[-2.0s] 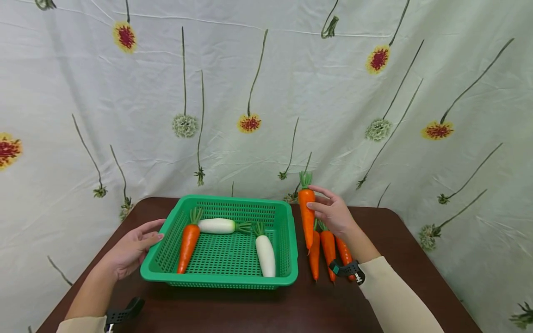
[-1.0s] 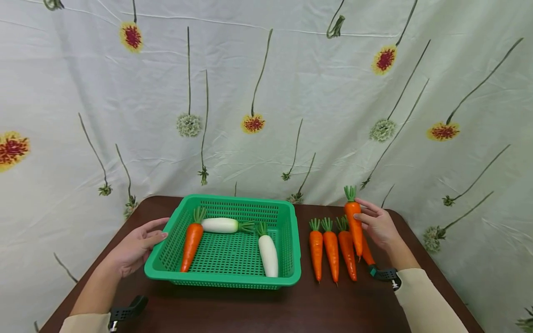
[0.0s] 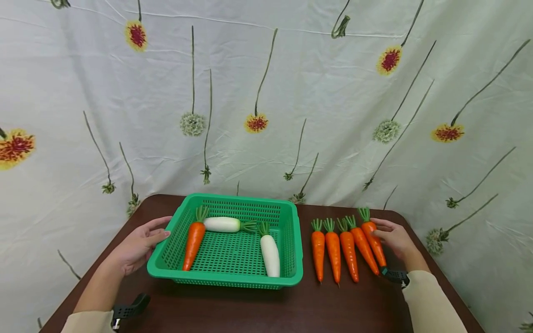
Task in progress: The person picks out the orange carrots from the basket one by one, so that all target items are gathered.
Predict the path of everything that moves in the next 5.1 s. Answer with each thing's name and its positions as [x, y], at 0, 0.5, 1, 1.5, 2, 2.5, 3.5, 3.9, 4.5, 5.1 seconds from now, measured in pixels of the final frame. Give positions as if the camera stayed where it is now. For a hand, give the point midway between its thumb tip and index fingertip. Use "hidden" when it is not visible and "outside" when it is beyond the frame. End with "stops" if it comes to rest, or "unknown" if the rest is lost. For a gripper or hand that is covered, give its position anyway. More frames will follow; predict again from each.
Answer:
right hand: [359, 225] [360, 232] [362, 233] [361, 235] [361, 237] [359, 233] [355, 225] [335, 217] [298, 214] [260, 222]

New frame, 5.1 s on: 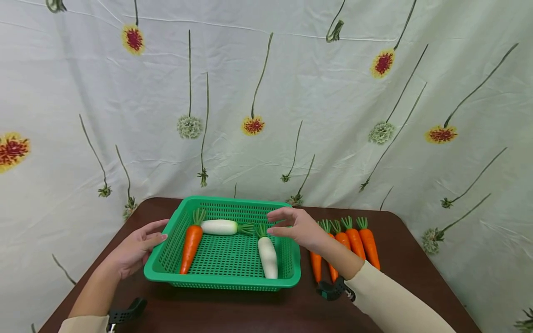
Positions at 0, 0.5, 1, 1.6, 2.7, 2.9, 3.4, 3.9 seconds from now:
right hand: [257, 223] [236, 227] [221, 232] [203, 231] [182, 230] [180, 231] stops

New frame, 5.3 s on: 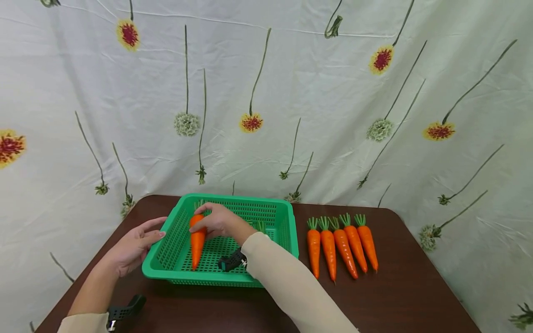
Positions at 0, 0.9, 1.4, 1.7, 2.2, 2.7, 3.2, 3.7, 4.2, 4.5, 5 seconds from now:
orange carrot with green top: [197, 238] [221, 222] [246, 215] [258, 215] [276, 215] [300, 219] [325, 229] [347, 231] [369, 237] [379, 240] [385, 247]
right hand: [182, 222] [207, 205] [233, 196] [245, 195] [266, 196] [291, 199] [315, 208] [337, 212] [358, 218] [367, 221] [372, 231]

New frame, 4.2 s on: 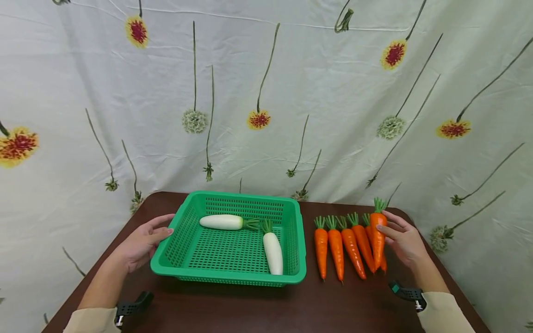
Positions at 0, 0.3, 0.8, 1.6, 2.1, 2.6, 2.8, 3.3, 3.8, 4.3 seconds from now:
orange carrot with green top: [378, 237] [388, 241] [394, 248] stops
right hand: [367, 217] [376, 221] [381, 231] stops

